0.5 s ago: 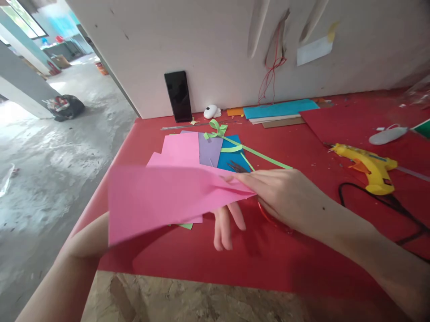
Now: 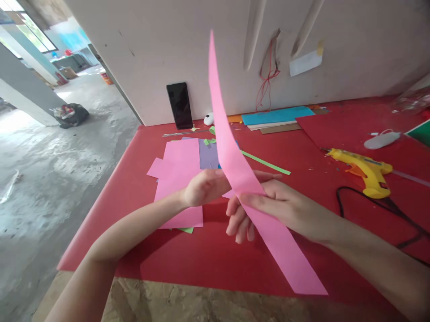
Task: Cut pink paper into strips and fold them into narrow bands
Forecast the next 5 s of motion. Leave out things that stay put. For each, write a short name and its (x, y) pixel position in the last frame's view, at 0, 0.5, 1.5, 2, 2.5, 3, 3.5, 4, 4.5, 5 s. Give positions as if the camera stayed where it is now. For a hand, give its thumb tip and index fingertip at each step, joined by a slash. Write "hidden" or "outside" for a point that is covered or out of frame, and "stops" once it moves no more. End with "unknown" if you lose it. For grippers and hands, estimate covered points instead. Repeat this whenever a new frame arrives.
long folded pink paper strip: (245, 183) (248, 193) (239, 194) (232, 212) (229, 179) (214, 207) (220, 208) (238, 212) (230, 216) (225, 214)
left hand: (231, 174)/(259, 197) (244, 151)/(265, 173) (222, 110)/(252, 117) (195, 89)/(218, 80) (219, 132)/(232, 136) (255, 176)/(247, 195) (261, 194)/(260, 206) (268, 199)/(265, 224) (267, 194)/(267, 221) (264, 196)/(259, 224)
right hand: (233, 192)/(231, 215) (228, 177)/(230, 202) (223, 197)/(218, 222) (218, 204)/(216, 226) (229, 202)/(231, 180) (256, 166)/(254, 175) (253, 180)/(255, 191) (270, 185)/(270, 192) (269, 180)/(278, 202) (259, 182)/(263, 196)

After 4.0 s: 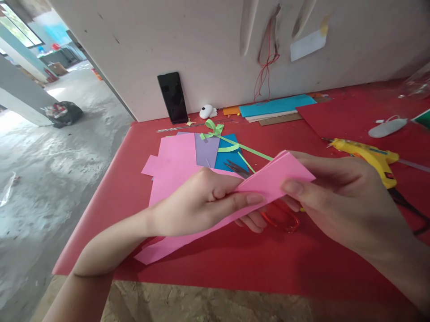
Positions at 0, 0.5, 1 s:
long folded pink paper strip: (235, 213) (227, 217) (221, 215)
right hand: (271, 182)/(272, 191) (270, 176)/(280, 200) (258, 179)/(263, 193)

